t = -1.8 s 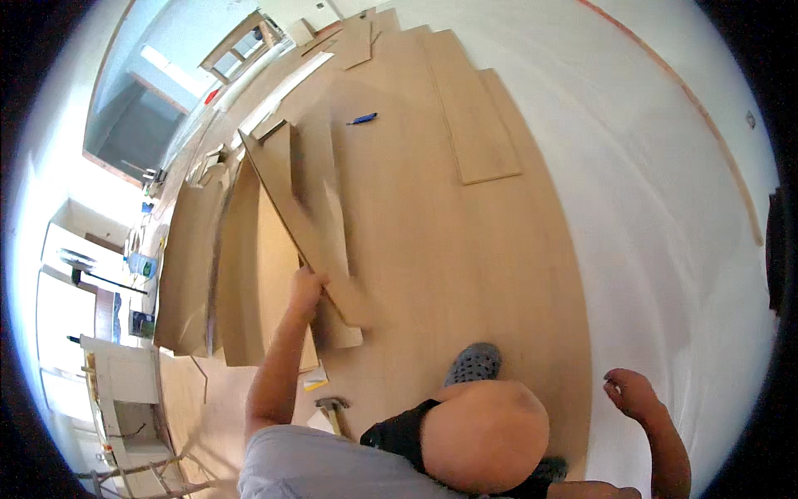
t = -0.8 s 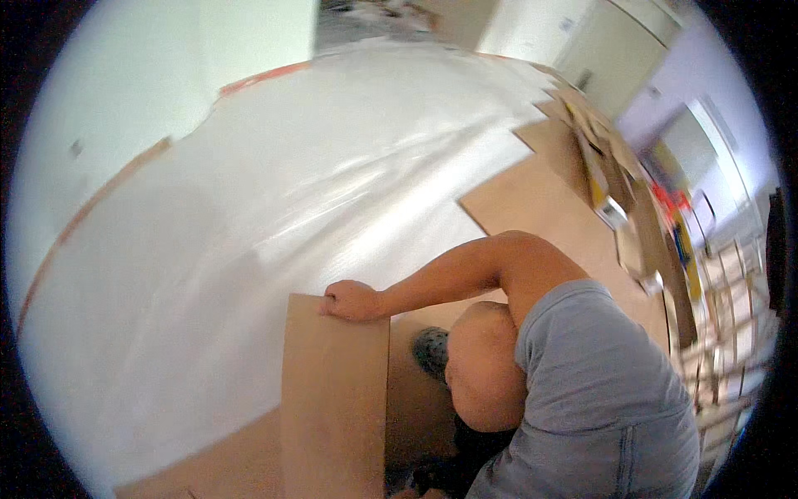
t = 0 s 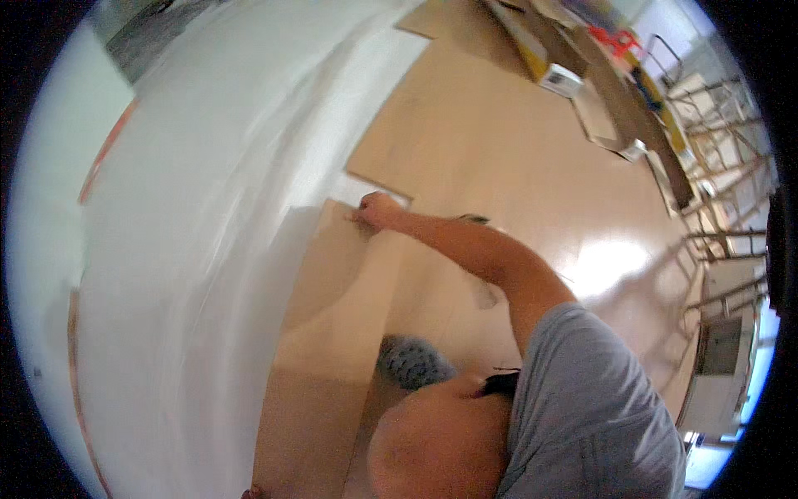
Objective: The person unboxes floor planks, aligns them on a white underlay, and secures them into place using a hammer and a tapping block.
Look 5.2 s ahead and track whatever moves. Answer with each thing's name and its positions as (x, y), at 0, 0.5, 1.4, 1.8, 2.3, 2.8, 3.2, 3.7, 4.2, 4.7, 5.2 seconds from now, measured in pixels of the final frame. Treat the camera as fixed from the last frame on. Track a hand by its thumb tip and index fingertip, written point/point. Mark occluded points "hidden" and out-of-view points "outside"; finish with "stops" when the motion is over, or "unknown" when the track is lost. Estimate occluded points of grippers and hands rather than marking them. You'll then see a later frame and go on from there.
light oak floor plank: (324, 362) (312, 309) (311, 325) (316, 328) (309, 330) (317, 316) (318, 317) (293, 389) (290, 399) (281, 429) (280, 395)
left hand: (248, 486)/(261, 496) (224, 412)/(229, 425) (232, 418)/(238, 429) (233, 426)/(238, 437) (227, 449)/(232, 454) (232, 442)/(234, 445) (238, 420)/(242, 425) (227, 411)/(229, 418) (234, 445)/(228, 443) (215, 457)/(213, 463) (218, 433)/(217, 436)
right hand: (347, 217)/(366, 214) (362, 181)/(383, 182) (361, 177)/(384, 181) (367, 180)/(386, 180) (343, 221)/(365, 214) (358, 203)/(380, 198) (371, 180)/(384, 174) (303, 242)/(307, 233) (296, 258)/(303, 248) (283, 272)/(282, 263) (291, 248)/(295, 244)

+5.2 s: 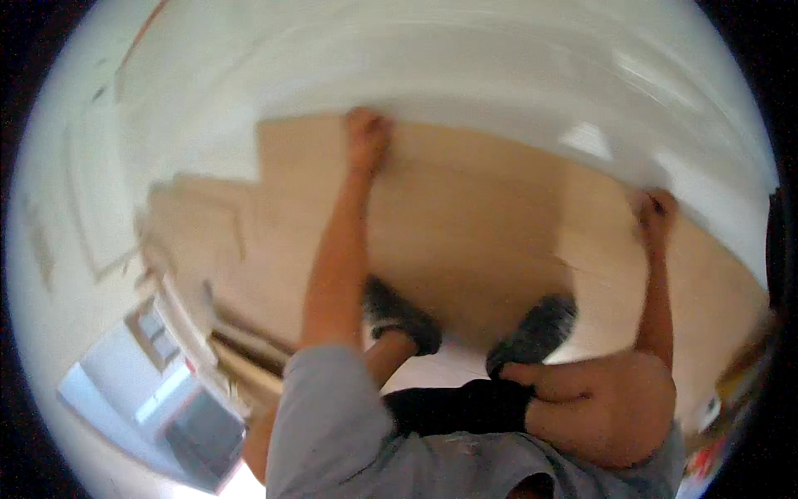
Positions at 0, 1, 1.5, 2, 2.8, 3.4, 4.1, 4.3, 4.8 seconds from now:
light oak floor plank: (474, 187) (523, 213) (538, 194) (503, 195) (419, 185) (352, 193) (297, 213) (292, 209) (281, 237)
claw hammer with dark handle: (616, 357) (616, 357) (616, 357) (610, 343) (622, 372) (577, 254) (487, 222) (431, 171) (386, 133)
white tapping block: (591, 373) (591, 373) (591, 373) (596, 353) (642, 327) (561, 184) (490, 159) (436, 116) (388, 94)
left hand: (386, 123)/(378, 122) (333, 137)/(327, 144) (323, 132)/(320, 130) (299, 131)/(296, 121) (194, 212)/(192, 202) (264, 134)/(259, 129) (259, 151)/(247, 149) (262, 146)/(253, 145) (307, 135)/(303, 113)
right hand: (640, 195)/(642, 198) (618, 182)/(620, 178) (601, 263)/(613, 251) (619, 334)/(624, 337) (590, 365)/(607, 355) (551, 269)/(558, 251) (458, 235)/(462, 217) (405, 187)/(406, 160) (361, 153)/(357, 128)

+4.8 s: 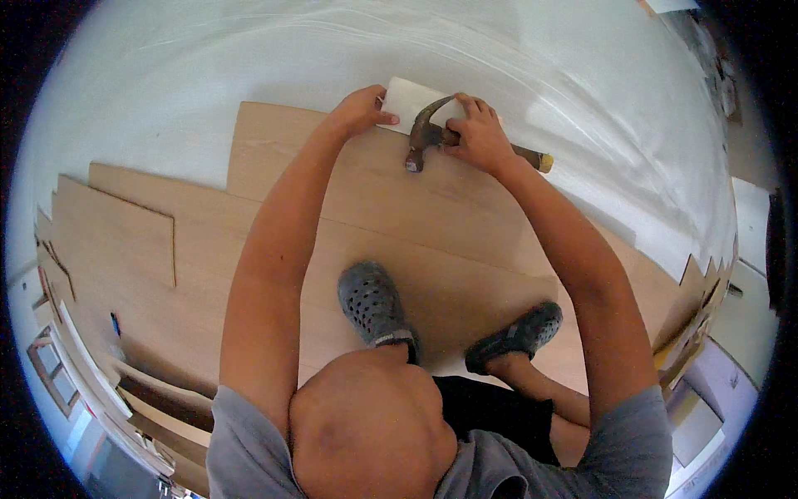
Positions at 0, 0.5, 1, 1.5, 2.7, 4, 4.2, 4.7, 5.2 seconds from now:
claw hammer with dark handle: (461, 140) (487, 50) (487, 69) (497, 73) (448, 248) (327, 126) (173, 105) (133, 139) (123, 121)
white tapping block: (426, 110) (442, 114) (439, 123) (430, 120) (363, 107) (219, 141) stops
left hand: (396, 119)/(385, 100) (396, 121)/(382, 96) (392, 125)/(377, 101) (379, 123)/(369, 94) (345, 148)/(356, 88) (249, 168)/(214, 158) (251, 164)/(221, 154) stops
right hand: (449, 148)/(449, 129) (500, 55)/(503, 49) (496, 78)/(496, 75) (478, 78)/(480, 72) (450, 228)/(472, 231) (363, 131)/(382, 124) (219, 89)/(227, 70) (167, 115)/(168, 117) (151, 107)/(149, 106)

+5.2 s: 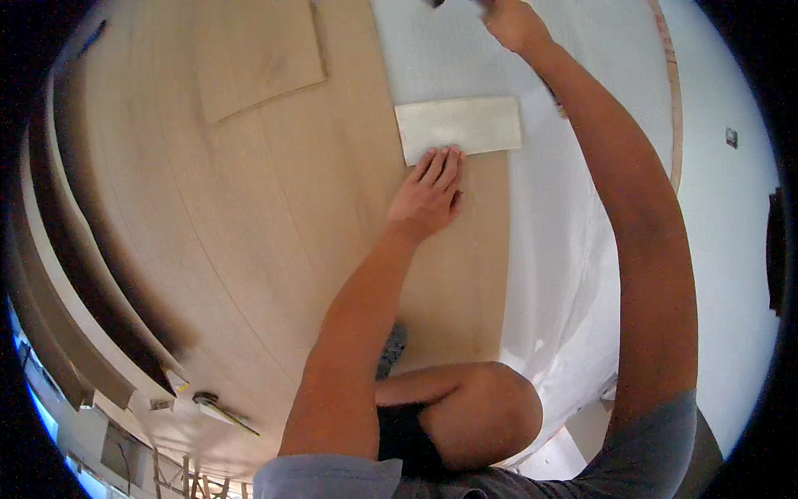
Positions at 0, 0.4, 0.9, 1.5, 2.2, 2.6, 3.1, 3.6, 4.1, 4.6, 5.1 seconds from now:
claw hammer with dark handle: (505, 19) (542, 55) (491, 55) (498, 59) (555, 323) (519, 436) (427, 403) (433, 410) (432, 406) (432, 406) hidden
white tapping block: (458, 128) (466, 128) (452, 131) (455, 131) (488, 129) (536, 133) (526, 256) (519, 301) (517, 305) (514, 313) (506, 329)
left hand: (459, 194)/(461, 157) (467, 193)/(470, 156) (457, 193)/(459, 157) (460, 195)/(461, 159) (436, 150)/(444, 135) (505, 117)/(518, 87) (484, 228)/(521, 213) (483, 272)/(524, 267) (488, 283)/(513, 272) (478, 298)/(508, 277) (472, 320)/(490, 293)
right hand: (486, 24)/(480, 13) (503, 13)/(503, 8) (477, 50)/(466, 45) (486, 55)/(476, 50) (566, 329)/(568, 323) (526, 432)/(530, 435) (445, 409)/(440, 415) (460, 413)/(466, 415) (486, 386)/(498, 386) (476, 391)/(489, 390) (475, 380)/(486, 382)

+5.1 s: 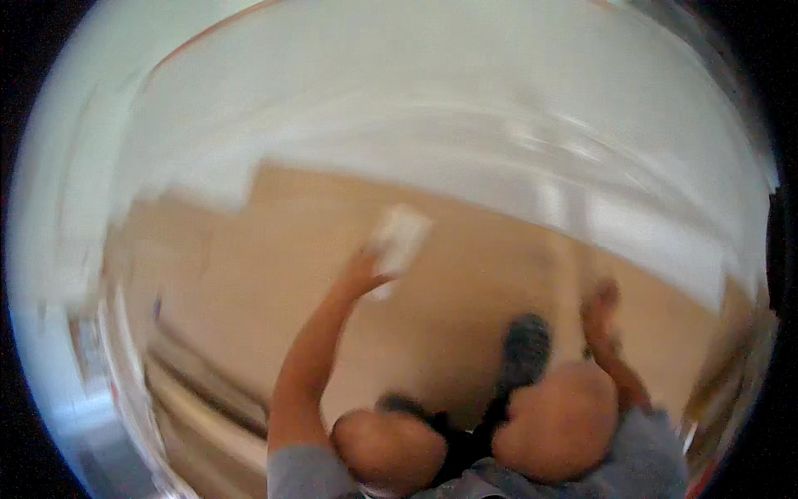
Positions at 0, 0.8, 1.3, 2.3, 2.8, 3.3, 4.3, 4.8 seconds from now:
claw hammer with dark handle: (574, 377) (574, 377) (574, 377) (574, 377) (574, 377) (574, 377) (574, 377) (667, 361)
white tapping block: (397, 247) (380, 282) (380, 282) (380, 282) (380, 282) (394, 287) (619, 421) (654, 371)
open cardboard box of planks: (199, 405) (217, 443) (227, 440) (226, 423) (233, 440) (241, 426) stops
light oak floor plank: hidden (217, 446) (217, 446) (218, 428) (217, 451) (227, 452) (322, 399) (309, 349)
left hand: (398, 278)/(386, 243) (281, 468)/(292, 460) (297, 452)/(298, 447) (322, 408)/(329, 405) (378, 403)/(392, 409) (350, 404)/(319, 384) (312, 361)/(308, 356) (298, 322)/(291, 318)
right hand: (592, 297)/(605, 283) (539, 247)/(536, 226) (521, 225)/(516, 205) (468, 284)/(464, 268) (465, 273)/(449, 258) (431, 285)/(392, 261) (592, 432)/(628, 421) (638, 372)/(663, 361)

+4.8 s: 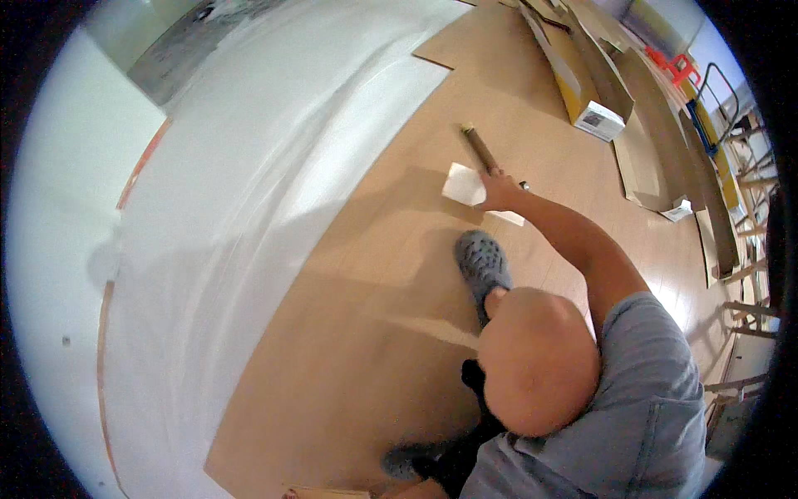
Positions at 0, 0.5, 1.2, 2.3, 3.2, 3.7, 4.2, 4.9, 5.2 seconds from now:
claw hammer with dark handle: (489, 162) (487, 150) (517, 130) (436, 56) stops
white tapping block: (480, 193) (486, 170) (506, 149) (502, 106) stops
light oak floor plank: (327, 494) (295, 444) (316, 253) (335, 102) (364, 210) (345, 202) (353, 237) (354, 143) (356, 128)
left hand: (297, 491)/(295, 493) (261, 396)/(267, 403) (283, 234)/(289, 237) (387, 213)/(365, 186) (306, 328)/(304, 308) (303, 307)/(307, 290) (287, 298)/(284, 294) (275, 243)/(267, 265) (288, 219)/(283, 242)
right hand: (479, 211)/(484, 171) (481, 202)/(485, 165) (491, 175)/(505, 148) (457, 129)/(462, 141) (364, 66)/(378, 64) (270, 152)/(254, 151) (269, 156)/(256, 153) (362, 102)/(379, 98) (377, 93)/(394, 92)

